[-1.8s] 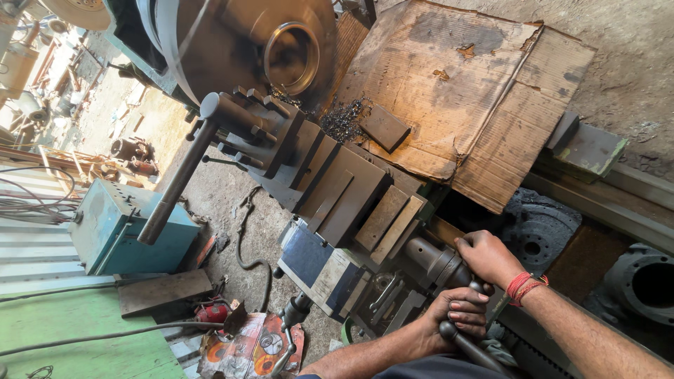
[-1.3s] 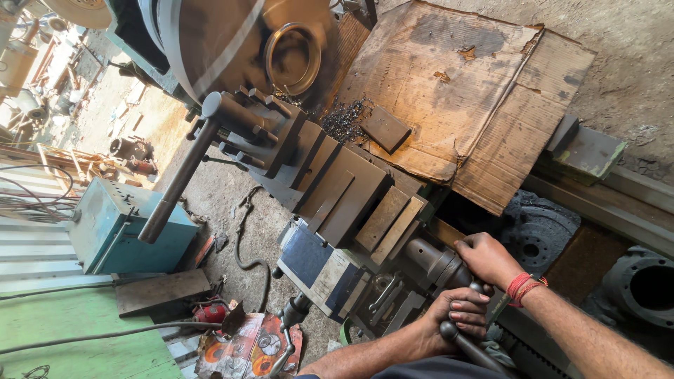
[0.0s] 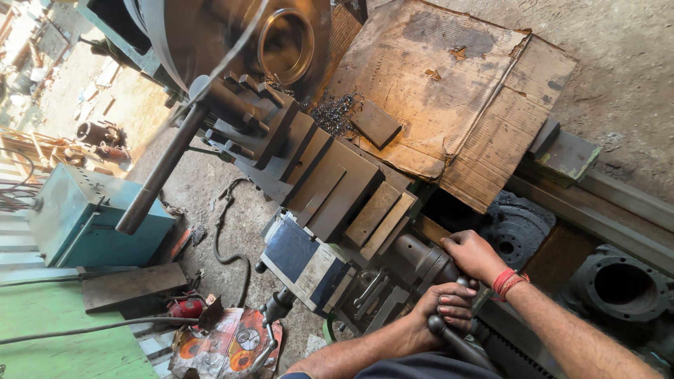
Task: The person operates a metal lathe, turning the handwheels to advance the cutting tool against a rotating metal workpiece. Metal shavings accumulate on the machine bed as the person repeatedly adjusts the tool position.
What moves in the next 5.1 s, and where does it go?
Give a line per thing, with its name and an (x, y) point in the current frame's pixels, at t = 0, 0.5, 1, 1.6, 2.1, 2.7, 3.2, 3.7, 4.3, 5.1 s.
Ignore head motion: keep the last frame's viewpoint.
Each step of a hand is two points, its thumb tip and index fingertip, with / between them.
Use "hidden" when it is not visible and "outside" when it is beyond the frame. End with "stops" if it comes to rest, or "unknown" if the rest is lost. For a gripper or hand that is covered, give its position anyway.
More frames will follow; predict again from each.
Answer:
dark metal ball-crank handle of the compound slide: (451, 305) (457, 306) (459, 304) (459, 303) (466, 307) (445, 314) (469, 322) (462, 309) (456, 304) (455, 302)
left hand: (472, 289)/(467, 285) (475, 290)/(472, 284) (476, 288)/(474, 283) (476, 288)/(473, 282) (484, 291)/(476, 288) (461, 296)/(456, 293) (482, 303)/(477, 301) (465, 287)/(479, 274) (434, 316)/(473, 266) (448, 309)/(477, 274)
right hand: (443, 238)/(446, 248) (447, 240)/(452, 251) (446, 241)/(450, 248) (445, 241)/(450, 247) (454, 245)/(458, 250) (433, 249)/(441, 256) (451, 259)/(454, 263) (448, 304)/(459, 272) (467, 325)/(474, 281) (470, 310)/(469, 283)

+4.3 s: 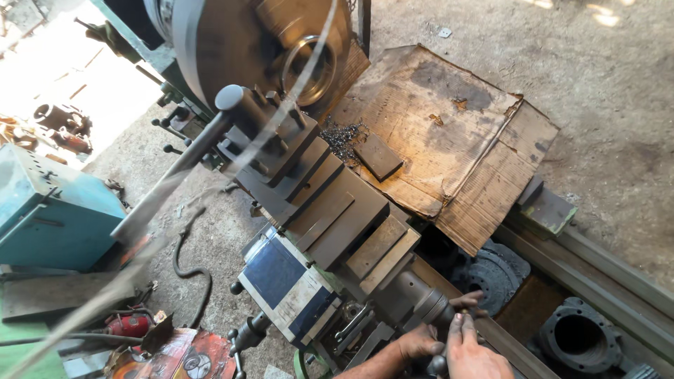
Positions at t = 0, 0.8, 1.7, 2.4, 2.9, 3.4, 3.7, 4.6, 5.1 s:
dark metal ball-crank handle of the compound slide: (450, 339) (446, 336) (450, 330) (450, 338) (450, 340) (449, 336) (462, 331) (455, 337) (458, 343)
left hand: (439, 351)/(473, 301) (452, 344)/(475, 310) (451, 343)/(469, 311) (455, 350)/(469, 313) (458, 353)/(466, 317) (452, 351)/(464, 321) (463, 349)/(473, 320) (465, 335)/(474, 325) (465, 345)/(472, 331)
right hand: (453, 361)/(462, 316) (454, 346)/(454, 317) (453, 335)/(453, 317) (458, 345)/(457, 316) (451, 350)/(454, 320) (456, 333)/(458, 322) (463, 327)/(470, 315) (449, 376)/(459, 355) (455, 378)/(465, 360)

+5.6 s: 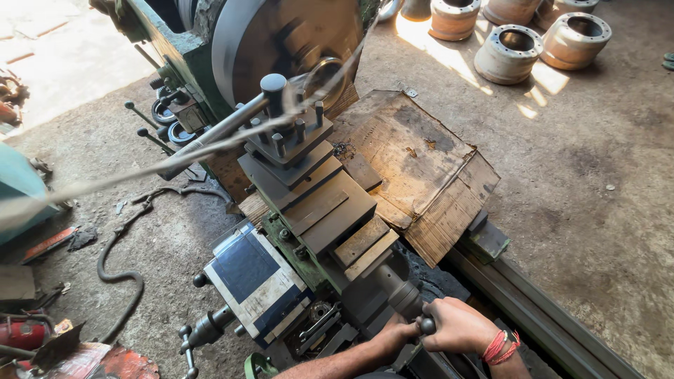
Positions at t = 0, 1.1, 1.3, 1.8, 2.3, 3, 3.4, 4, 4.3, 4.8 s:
dark metal ball-crank handle of the compound slide: (425, 321) (432, 332) (435, 333) (433, 328) (431, 322) (418, 325) (427, 330) (430, 327) (429, 325) (415, 339)
green carriage handwheel: (259, 368) (259, 368) (259, 368) (259, 368) (259, 368) (259, 368) outside outside outside outside
left hand: (428, 323)/(432, 324) (431, 334)/(431, 322) (432, 338)/(435, 323) (427, 333)/(435, 319) (424, 329)/(432, 317) (400, 347)/(395, 320) (247, 374)/(240, 372) (246, 337)/(239, 327) (271, 340)/(251, 331) outside
right hand: (429, 342)/(432, 329) (425, 357)/(429, 335) (431, 360)/(431, 326) (432, 352)/(431, 326) (434, 346)/(432, 326) (424, 344)/(419, 312) (430, 347)/(424, 315) (437, 345)/(426, 321) (435, 342)/(426, 315) (425, 363)/(414, 337)

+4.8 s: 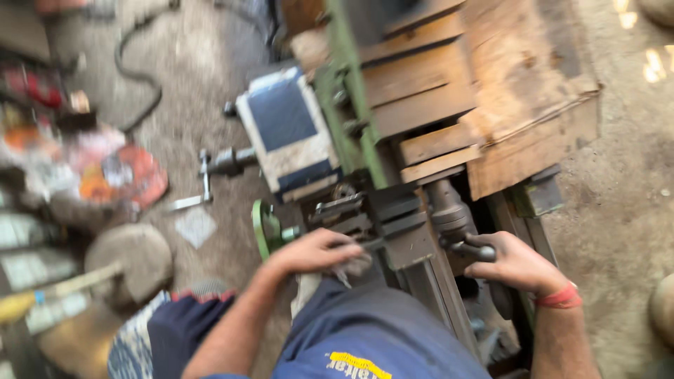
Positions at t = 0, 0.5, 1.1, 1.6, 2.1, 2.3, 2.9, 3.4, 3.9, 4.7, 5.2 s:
dark metal ball-crank handle of the compound slide: (467, 248) (473, 235) (489, 238) (489, 242) (491, 243) (491, 243) (497, 243) (493, 241) (487, 238) (493, 235) (485, 234)
left hand: (349, 255)/(354, 256) (466, 235)/(462, 229) (490, 244)/(475, 233) (491, 248)/(475, 237) (493, 248)/(476, 239) (491, 248)/(477, 240) (501, 248)/(478, 240) (492, 244)/(468, 237) (482, 241)/(460, 236) (494, 241)/(489, 242) (489, 235)/(478, 241)
right hand: (470, 274)/(464, 246) (490, 264)/(485, 252) (514, 267)/(504, 255) (517, 270)/(509, 261) (518, 271)/(506, 261) (516, 271)/(502, 258) (517, 273)/(503, 261) (516, 272)/(502, 262) (507, 268)/(494, 259) (509, 235)/(514, 235) (499, 236)/(500, 236)

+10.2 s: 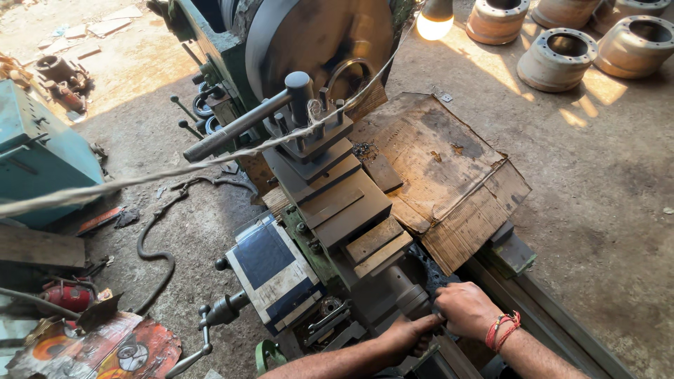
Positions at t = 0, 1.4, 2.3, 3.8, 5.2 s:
dark metal ball-crank handle of the compound slide: (438, 315) (425, 326) (426, 328) (426, 325) (423, 323)
left hand: (440, 316)/(432, 330) (432, 323)/(423, 340) stops
right hand: (452, 318)/(451, 314) (440, 327)/(437, 324) (439, 328)/(433, 324) (438, 328)/(434, 322) (429, 327)/(429, 320)

